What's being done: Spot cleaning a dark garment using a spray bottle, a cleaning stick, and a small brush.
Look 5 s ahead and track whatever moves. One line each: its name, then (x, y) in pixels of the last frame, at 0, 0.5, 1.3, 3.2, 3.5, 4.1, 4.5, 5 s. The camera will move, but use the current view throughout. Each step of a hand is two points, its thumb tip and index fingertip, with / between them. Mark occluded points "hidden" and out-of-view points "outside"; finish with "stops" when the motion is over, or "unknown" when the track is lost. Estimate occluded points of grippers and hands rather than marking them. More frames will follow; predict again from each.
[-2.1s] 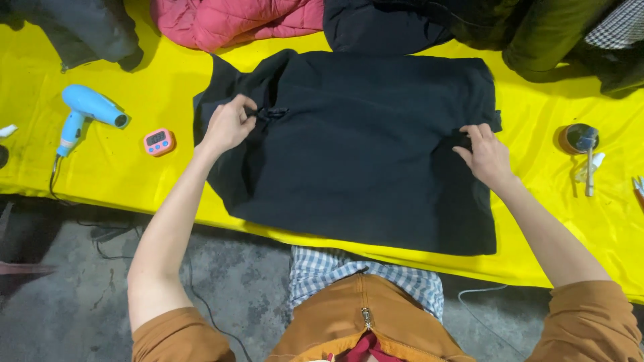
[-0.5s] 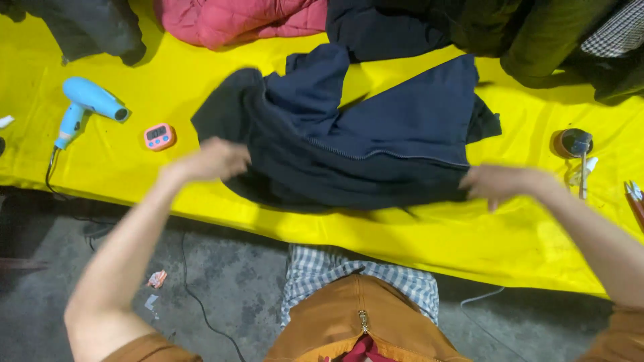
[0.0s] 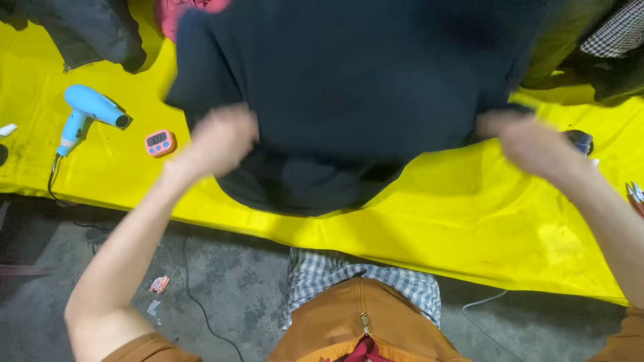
dark navy jacket: (347, 101) (350, 95) (349, 151) hidden (362, 51) (343, 117) (350, 110) (350, 110)
left hand: (237, 123)/(245, 118) (162, 56)/(183, 44) (256, 132)/(262, 105) unknown

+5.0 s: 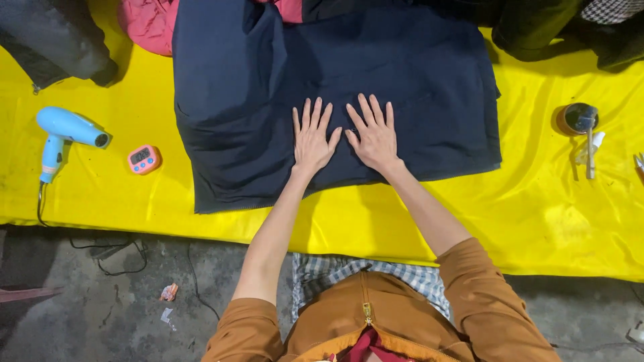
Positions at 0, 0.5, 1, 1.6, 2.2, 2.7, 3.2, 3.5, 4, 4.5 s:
left hand: (341, 127)/(332, 103) (291, 172)/(274, 142) (338, 198)/(334, 166) (335, 117)/(326, 93) (334, 119)/(324, 97) (332, 115)/(325, 97) (337, 196)/(319, 151) (324, 205)/(310, 162) (346, 132)/(330, 107) (346, 131)/(329, 106)
right hand: (344, 129)/(345, 102) (425, 104)/(441, 80) (390, 155)/(401, 122) (349, 118)/(350, 91) (389, 125)/(392, 98) (409, 144)/(415, 114) (435, 140)/(449, 114) (432, 155)/(451, 124) (387, 105)/(388, 84) (417, 74)/(425, 67)

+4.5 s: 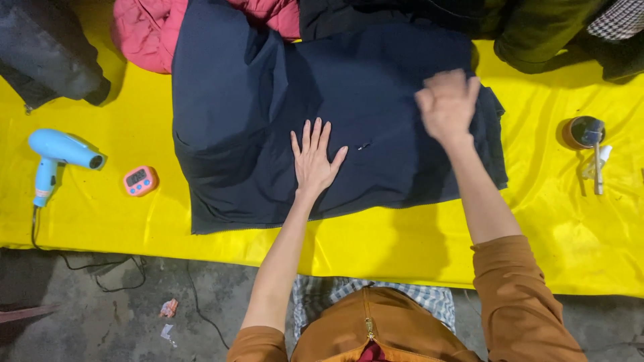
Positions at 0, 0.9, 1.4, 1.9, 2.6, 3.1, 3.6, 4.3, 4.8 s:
small clear spray bottle: (597, 162) (597, 162) (597, 162) (597, 162) (597, 162) (597, 162) (607, 171) (622, 184) (486, 128)
left hand: (348, 148)/(330, 123) (338, 155)/(328, 133) (338, 201)/(323, 167) (340, 199)/(324, 166) (237, 126)/(200, 107) (229, 138)/(215, 119) (291, 147)/(271, 127) stops
right hand: (420, 89)/(428, 81) (361, 179)/(365, 149) (434, 158)/(453, 133) (435, 159)/(454, 134) (436, 161)/(450, 137) (436, 160)/(453, 136) (590, 141)/(584, 129) (597, 177)/outside (478, 153)/(495, 103)

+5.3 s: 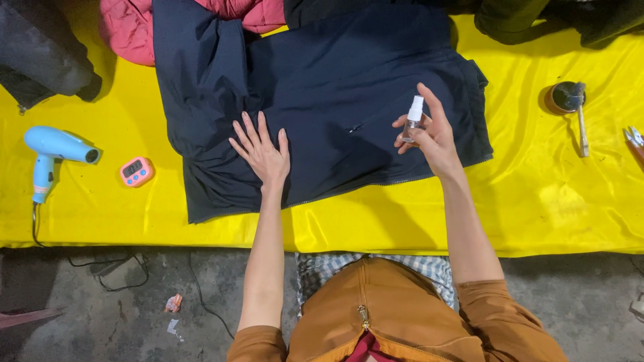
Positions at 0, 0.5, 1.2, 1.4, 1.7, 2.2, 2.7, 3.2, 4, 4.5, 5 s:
small clear spray bottle: (413, 120) (444, 94) (404, 154) (452, 143) (399, 138) (563, 124) (570, 128) (578, 132) stops
small wooden-handled brush: (581, 121) (581, 121) (581, 121) (581, 121) (581, 121) (581, 121) (581, 121) (609, 94) (580, 107) (579, 106) (402, 136)
left hand: (283, 127)/(260, 110) (283, 127)/(261, 110) (284, 126)/(261, 110) (285, 127)/(262, 110) (284, 126)/(261, 110) (281, 126)/(261, 108) (282, 126)/(260, 109) (282, 124)/(261, 107) (282, 124)/(260, 106) (281, 126)/(260, 108) (347, 151)/(335, 128)
right hand: (411, 129)/(419, 85) (439, 92)/(448, 74) (396, 156)/(398, 142) (447, 146)/(452, 132) (389, 141)/(396, 128) (562, 119)/(574, 111) (604, 128)/(623, 115) (609, 111)/(608, 107) (588, 114)/(577, 111) (596, 119)/(586, 111) (412, 149)/(407, 140)

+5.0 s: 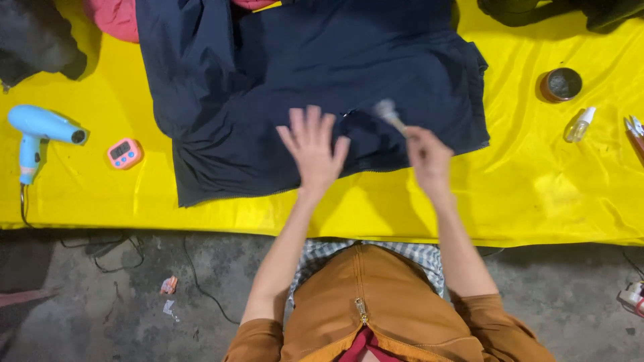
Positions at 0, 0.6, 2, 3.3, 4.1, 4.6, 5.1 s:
small wooden-handled brush: (401, 126) (410, 127) (449, 103) (450, 128) (472, 137) (402, 133) (387, 132)
left hand: (344, 139)/(332, 115) (368, 160)/(337, 119) stops
right hand: (411, 138)/(407, 129) (425, 137)/(425, 127) (460, 123)/(461, 109) (453, 153)/(452, 139) (476, 157)/(473, 147) (408, 149)/(405, 138) (391, 148)/(388, 137)

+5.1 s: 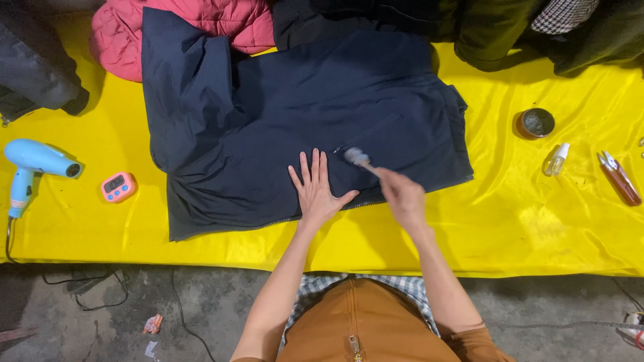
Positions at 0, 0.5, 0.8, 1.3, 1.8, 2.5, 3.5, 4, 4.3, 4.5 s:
small wooden-handled brush: (372, 170) (396, 172) (394, 183) (402, 172) (385, 180) (382, 185) (377, 177) (387, 151) (368, 161) (403, 153)
left hand: (357, 194)/(326, 153) (357, 192)/(325, 153) (357, 193)/(325, 153) (351, 182)/(320, 151) (366, 168)/(377, 170) (378, 181)/(382, 177) (358, 191)/(354, 179) (360, 190)/(332, 151) stops
right hand: (379, 181)/(376, 172) (409, 188)/(404, 175) (405, 197)/(401, 187) (416, 189)/(407, 177) (393, 199)/(388, 186) (385, 196)/(383, 173) (380, 187)/(368, 168) (391, 165)/(383, 147) (372, 170)/(361, 155) (409, 166)/(400, 149)

